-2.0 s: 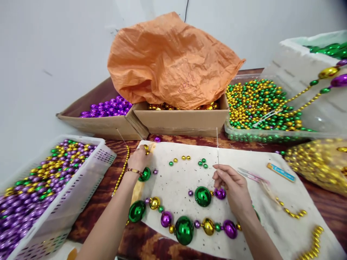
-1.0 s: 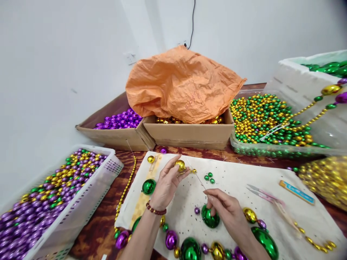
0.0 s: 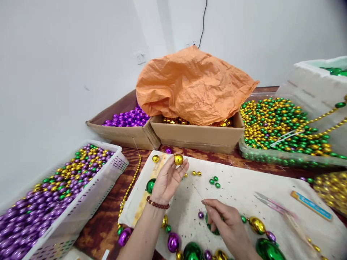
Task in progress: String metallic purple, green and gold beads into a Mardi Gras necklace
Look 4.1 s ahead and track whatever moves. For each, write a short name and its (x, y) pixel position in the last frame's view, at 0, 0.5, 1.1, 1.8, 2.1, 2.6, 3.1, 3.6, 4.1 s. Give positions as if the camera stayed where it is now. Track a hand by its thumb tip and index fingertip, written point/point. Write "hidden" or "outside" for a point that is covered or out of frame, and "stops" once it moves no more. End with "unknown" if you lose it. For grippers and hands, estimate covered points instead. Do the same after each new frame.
long beading needle: (196, 191) (195, 190) (198, 161) (218, 164) (214, 167) (197, 180) (195, 182) (191, 174) (199, 174)
medium gold bead: (178, 160) (179, 161) (203, 175) (221, 180) (219, 182) (204, 192) (203, 193) (200, 186) (206, 185)
small green bead: hidden hidden hidden hidden (210, 175) (184, 163) (181, 163) (193, 177) (199, 175)
left hand: (175, 158)/(177, 154) (175, 160)/(178, 154) (185, 170)/(189, 163) (212, 183)/(216, 183) (210, 177)/(213, 176) (182, 164)/(186, 160) (179, 163)/(182, 160) (180, 166)/(186, 166) (174, 148)/(171, 148)
right hand: (208, 208)/(201, 203) (206, 207)/(200, 202) (210, 186)/(205, 187) (224, 193)/(221, 191) (223, 194)/(218, 194) (213, 203)/(208, 203) (213, 204)/(207, 204) (206, 192)/(205, 197) (212, 192)/(210, 197)

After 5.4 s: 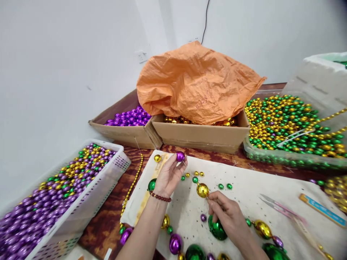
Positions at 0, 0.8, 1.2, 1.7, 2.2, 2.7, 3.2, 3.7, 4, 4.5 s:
long beading needle: (195, 179) (195, 176) (195, 174) (196, 167) (202, 170) (195, 181) (195, 183) (193, 181) (191, 175) (200, 163)
medium gold bead: (202, 191) (201, 186) (200, 183) (207, 181) (213, 184) (206, 192) (204, 193) (202, 191) (199, 188) (202, 199)
small green bead: (195, 180) (194, 176) (195, 173) (201, 171) (210, 175) (198, 183) (194, 184) (192, 182) (192, 178) hidden
medium purple bead: (181, 157) (185, 161) (190, 164) (193, 162) (200, 166) (190, 175) (189, 176) (187, 174) (188, 171) (204, 180)
small gold bead: (188, 175) hidden hidden hidden (189, 174) (178, 163) (176, 162) (180, 165) (184, 162) hidden
left hand: (176, 155)/(177, 155) (182, 161)/(183, 154) (186, 165)/(187, 158) (189, 163)/(192, 155) (189, 177)/(192, 175) (177, 162)/(180, 157) (174, 161)/(178, 158) (178, 163)/(179, 158) (182, 160)/(186, 157) (203, 168)/(203, 160)
right hand: (209, 200)/(209, 205) (207, 195)/(206, 200) (207, 192)/(204, 197) (211, 188)/(210, 194) (216, 190)/(215, 196) (213, 197)/(213, 205) (212, 198)/(213, 206) (209, 196)/(210, 204) (205, 195)/(205, 201) (209, 169)/(205, 169)

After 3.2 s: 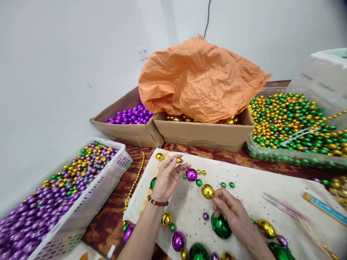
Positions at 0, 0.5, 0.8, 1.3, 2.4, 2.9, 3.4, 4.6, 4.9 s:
long beading needle: (197, 181) (196, 179) (194, 173) (203, 161) (222, 150) (213, 149) (215, 142) (200, 155) (197, 166)
medium gold bead: (208, 191) (205, 189) (203, 187) (206, 197) (202, 211) (200, 221) (197, 232) stops
small green bead: (199, 183) (197, 181) (197, 176) hidden hidden (194, 209) (190, 217) stops
medium purple bead: (191, 175) (190, 173) (191, 169) (207, 179) (198, 197) (192, 204) (197, 209) (187, 207) (187, 207)
small gold bead: (179, 160) (183, 163) (187, 160) hidden hidden hidden hidden (185, 198) (185, 198)
left hand: (177, 159)/(181, 156) (181, 162)/(182, 156) (185, 159)/(189, 155) (206, 167)/(206, 158) (206, 184)/(209, 188) (199, 191)/(202, 191) (195, 199)/(198, 198) (169, 186)/(170, 186) (156, 180)/(150, 183)
right hand: (216, 196)/(216, 205) (212, 195)/(213, 203) (208, 193)/(208, 199) (212, 168)/(208, 167) (214, 162)/(211, 164) (210, 169)/(208, 173) (215, 171)/(211, 172) (202, 182)/(198, 181) (202, 190)/(198, 194)

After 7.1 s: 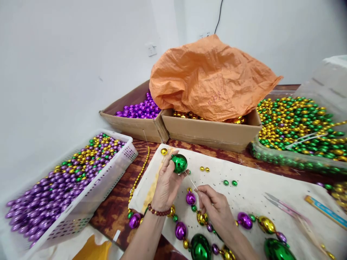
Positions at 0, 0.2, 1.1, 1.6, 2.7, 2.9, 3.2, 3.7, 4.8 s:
long beading needle: (191, 181) (192, 182) (184, 157) (193, 159) (187, 175) (185, 166) (182, 159) (176, 151) (175, 152)
large green bead: (179, 164) (179, 163) (191, 169) (199, 173) (194, 184) (191, 173) (189, 171) (186, 168) (183, 168)
small light purple bead: hidden hidden hidden (174, 178) (174, 159) (181, 160) (184, 160) hidden hidden
left hand: (175, 161)/(176, 153) (175, 161)/(175, 151) (187, 166)/(190, 157) (177, 181)/(178, 178) (172, 157)/(175, 154) (179, 157)/(181, 154) (183, 155)/(188, 156) (182, 152)/(184, 153) (179, 153)/(181, 155)
right hand: (200, 192)/(194, 194) (199, 190)/(194, 194) (199, 183)/(194, 182) (207, 184)/(205, 186) (204, 195)/(202, 198) (202, 185)/(200, 180) (196, 180)/(196, 170) (196, 173)/(193, 169) (194, 173)/(193, 172)

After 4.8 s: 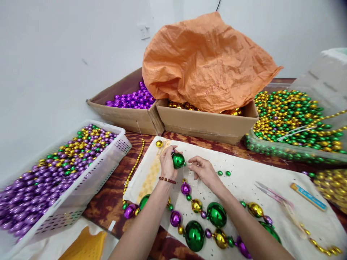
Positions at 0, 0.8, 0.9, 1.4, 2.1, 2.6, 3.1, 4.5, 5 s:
long beading needle: (170, 144) (165, 144) (166, 143) (183, 145) (201, 135) (191, 140) (178, 147) (168, 166) (168, 165)
large green bead: (178, 160) (170, 159) (171, 162) (171, 176) (169, 181) (170, 186) (171, 183) (172, 186) (172, 186)
purple, green and gold necklace strand: (194, 235) (194, 235) (194, 235) (194, 235) (192, 236) (193, 237) (191, 236) (188, 231) (188, 231)
left hand: (174, 146)/(176, 147) (167, 144)/(170, 145) (171, 146)/(173, 147) (178, 161)/(180, 164) (177, 166)/(179, 169) (173, 168)/(175, 167) (171, 160)/(172, 162) (152, 138)/(157, 135) (152, 139)/(156, 135)
right hand: (189, 165)/(188, 164) (199, 164)/(201, 169) (197, 164)/(199, 169) (185, 136)/(184, 139) (188, 148)/(190, 150) (181, 154)/(182, 156) (172, 163)/(172, 164) (174, 176)/(170, 177) (174, 177)/(170, 177)

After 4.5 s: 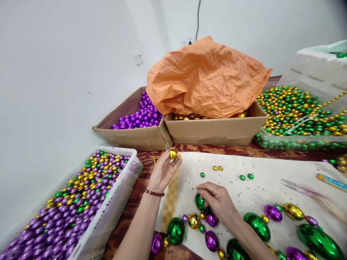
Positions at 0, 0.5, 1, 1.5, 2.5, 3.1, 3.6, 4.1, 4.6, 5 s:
long beading needle: (191, 180) (191, 179) (190, 177) (192, 171) (184, 172) (183, 169) (180, 156) (207, 144) hidden hidden
medium gold bead: (173, 155) (174, 154) (177, 160) (196, 179) (191, 180) (187, 174) (186, 174) (189, 185) (185, 207) (186, 208)
small green bead: (202, 175) (202, 175) (202, 175) (202, 175) (172, 157) (179, 164) (184, 167) (185, 180) (186, 196) (190, 197)
left hand: (170, 153)/(173, 149) (171, 154)/(173, 149) (176, 162)/(177, 153) (195, 170)/(198, 167) (170, 155)/(173, 154) (178, 163)/(180, 160) (186, 161)/(188, 162) (194, 172)/(196, 174) (181, 173)/(184, 176) (184, 188)/(185, 190)
right hand: (201, 190)/(196, 192) (201, 190)/(196, 192) (198, 187)/(194, 190) (204, 187)/(199, 189) (199, 188)/(195, 191) (196, 183)/(193, 179) (194, 172)/(190, 167) (204, 148)/(202, 152) (213, 173)/(214, 178) (212, 177)/(212, 180)

